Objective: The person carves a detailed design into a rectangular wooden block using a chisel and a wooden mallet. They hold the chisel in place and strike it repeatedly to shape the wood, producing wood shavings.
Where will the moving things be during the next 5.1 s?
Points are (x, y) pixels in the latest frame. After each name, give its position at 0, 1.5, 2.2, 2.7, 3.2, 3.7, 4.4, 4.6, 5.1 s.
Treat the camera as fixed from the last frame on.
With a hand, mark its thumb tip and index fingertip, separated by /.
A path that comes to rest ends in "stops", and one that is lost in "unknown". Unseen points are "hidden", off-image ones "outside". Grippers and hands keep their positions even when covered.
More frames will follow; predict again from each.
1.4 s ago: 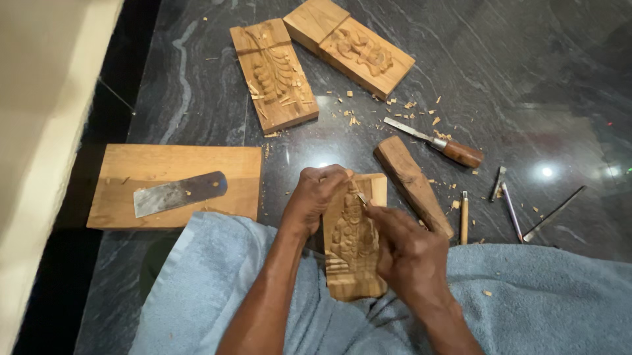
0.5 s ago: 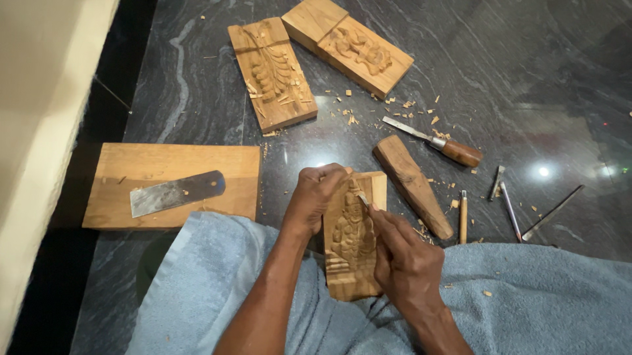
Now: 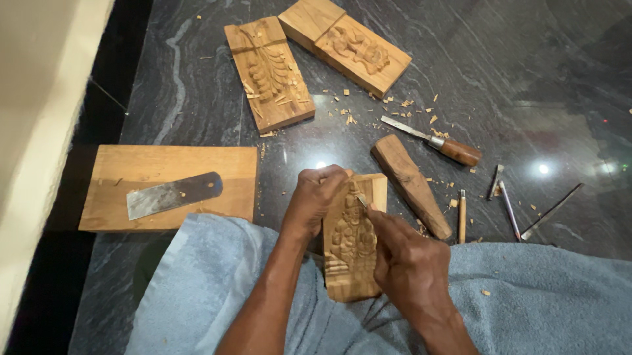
thin metal carving chisel: (366, 205) (358, 203) (353, 204) (349, 203) (354, 198) (352, 201) (353, 201) (352, 201) (367, 201)
left hand: (348, 175)/(351, 188) (337, 172)/(342, 185) (330, 170)/(337, 181) (333, 172)/(336, 186) (333, 171)/(336, 184) (332, 167)/(333, 181) (334, 170)/(335, 184) (333, 172)/(336, 181) (324, 168)/(328, 179)
right hand: (384, 233)/(371, 211) (374, 225)/(360, 206) (366, 231)/(359, 208) (362, 232)/(353, 204) (368, 222)/(357, 195) (368, 231)/(358, 203) (368, 230)/(356, 205) (363, 230)/(355, 203) (379, 224)/(374, 201)

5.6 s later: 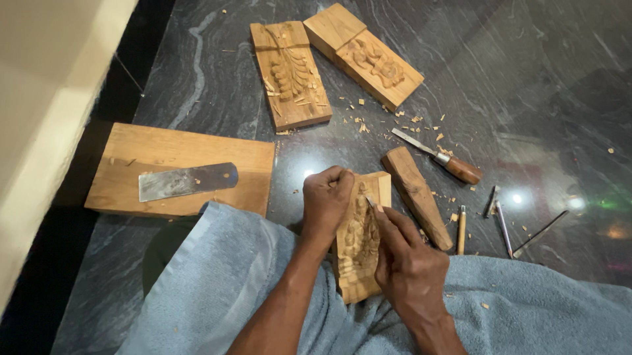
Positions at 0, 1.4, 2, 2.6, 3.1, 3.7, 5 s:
wooden block with carved seated deity: (361, 238) (362, 244) (365, 245) (366, 245) (365, 241) (360, 240) (517, 210)
thin metal carving chisel: (373, 206) (385, 215) (390, 215) (389, 216) (420, 209) (427, 214) hidden
left hand: (349, 174)/(344, 194) (361, 178)/(358, 197) (362, 179)/(361, 196) (365, 179)/(357, 197) (359, 174)/(361, 187) (365, 189)/(363, 178) (379, 215)/(350, 179)
right hand: (384, 238)/(379, 212) (409, 240)/(391, 219) (406, 236)/(396, 215) (412, 236)/(394, 222) (426, 220)/(417, 206) (432, 228)/(426, 213) (547, 216)/(547, 223)

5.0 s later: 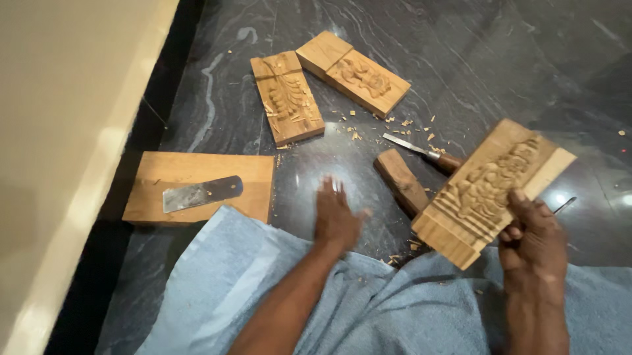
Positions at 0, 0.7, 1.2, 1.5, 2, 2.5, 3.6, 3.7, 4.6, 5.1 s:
wooden block with carved seated deity: (491, 192) (376, 193) (327, 196) (324, 205) stops
thin metal carving chisel: hidden hidden hidden (418, 211) (420, 212) (441, 212) (385, 201) stops
dark wooden club mallet: (406, 187) (406, 187) (406, 187) (406, 187) (406, 187) (406, 187) (509, 206) (502, 207) (493, 210) (491, 209)
left hand: (370, 211)/(342, 180) (337, 194)/(326, 156) (326, 233)/(327, 172) (312, 237)/(333, 183) (368, 213)/(385, 173) (435, 226)/(445, 184) (414, 206)/(422, 178) stops
right hand: (514, 194)/(516, 200) (396, 195)/(398, 188) (366, 217)/(363, 230) (421, 223)/(416, 220) (423, 218)/(423, 206) (465, 215)/(456, 199) (482, 222)/(496, 221) (477, 222)/(490, 221) (468, 226)/(479, 226) (466, 228)/(478, 224)

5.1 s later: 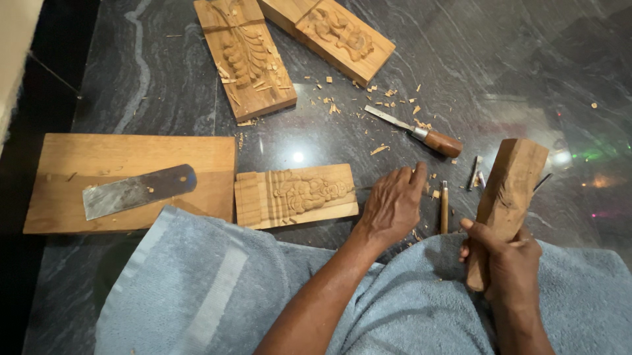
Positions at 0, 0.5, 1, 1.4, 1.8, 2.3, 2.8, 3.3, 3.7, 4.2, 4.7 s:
dark wooden club mallet: (506, 209) (486, 212) (476, 211) (453, 210) (448, 209) (475, 204) (470, 204) (449, 205) (456, 202) (454, 202) (441, 206)
left hand: (407, 193)/(419, 162) (412, 193)/(421, 177) (407, 188)/(415, 176) (408, 190)/(417, 179) (406, 188)/(416, 176) (410, 190)/(417, 183) (404, 186)/(414, 178) stops
right hand: (469, 225)/(479, 219) (450, 232)/(469, 224) (441, 231)/(467, 217) (429, 233)/(457, 213) (426, 232)/(453, 209) (441, 226)/(469, 216) (437, 227)/(465, 215) (428, 233)/(470, 203) (428, 228)/(471, 200) (425, 230)/(460, 203) (422, 228)/(459, 198)

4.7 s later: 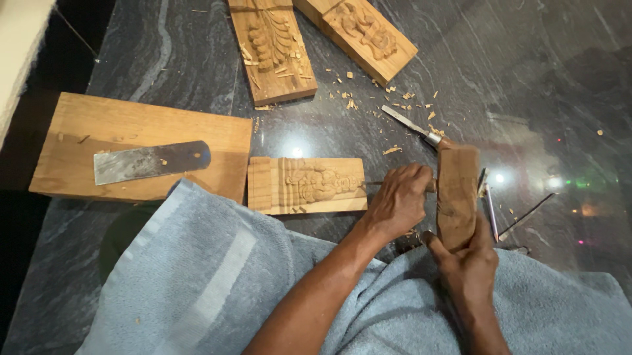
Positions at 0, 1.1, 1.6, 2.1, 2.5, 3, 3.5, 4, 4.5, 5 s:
thin metal carving chisel: (378, 183) (389, 190) (382, 186) (381, 185) (378, 185) (378, 183) (379, 190) (341, 164) (364, 184) (389, 207)
dark wooden club mallet: (456, 212) (504, 211) (497, 209) (471, 211) (453, 219) (451, 228) (443, 238) (454, 238) (482, 224) (506, 205)
left hand: (415, 189)/(426, 180) (433, 211)/(440, 199) (418, 198)/(429, 193) (418, 199)/(426, 195) (411, 206)/(422, 203) (414, 209)/(416, 205) (414, 217)/(419, 214) (347, 172)/(338, 159) (370, 152)/(366, 143) (442, 210)/(456, 173)
right hand: (431, 233)/(470, 207) (458, 227)/(491, 226) (453, 227)/(485, 225) (436, 237)/(476, 221) (424, 242)/(457, 231) (411, 246)/(438, 242) (411, 249)/(423, 243) (436, 240)/(436, 243) (459, 230)/(455, 235) (481, 215)/(484, 217)

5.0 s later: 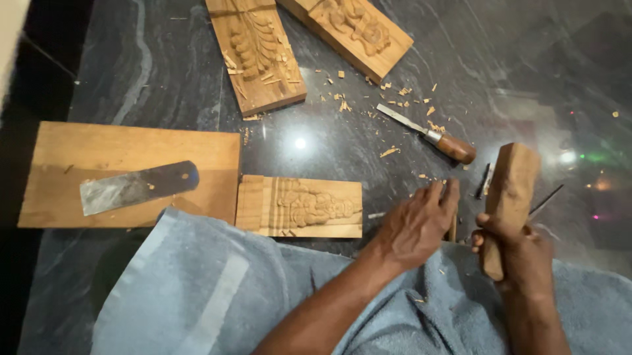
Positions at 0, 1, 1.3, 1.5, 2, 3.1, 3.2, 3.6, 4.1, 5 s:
thin metal carving chisel: (381, 215) (370, 201) (369, 201) (369, 201) (368, 199) (362, 198) (361, 199) (363, 195) (365, 200) (361, 202)
dark wooden club mallet: (508, 206) (490, 200) (490, 200) (490, 200) (457, 188) (468, 182) (455, 187) (485, 173) (491, 170) (460, 179)
left hand: (438, 216)/(452, 177) (417, 190)/(419, 156) (417, 189)/(418, 153) (417, 189)/(417, 153) (414, 190)/(418, 172) (412, 185)/(411, 175) (411, 183)/(411, 175) (420, 182)/(421, 171) (420, 185)/(417, 153) (417, 176)/(412, 162)
right hand: (481, 218)/(484, 218) (466, 215)/(475, 211) (466, 217)/(476, 211) (467, 216)/(476, 211) (450, 219)/(485, 172) (452, 218)/(486, 169) (450, 216)/(483, 168) (458, 209)/(493, 171) (461, 209)/(487, 180) (447, 213)/(478, 169)

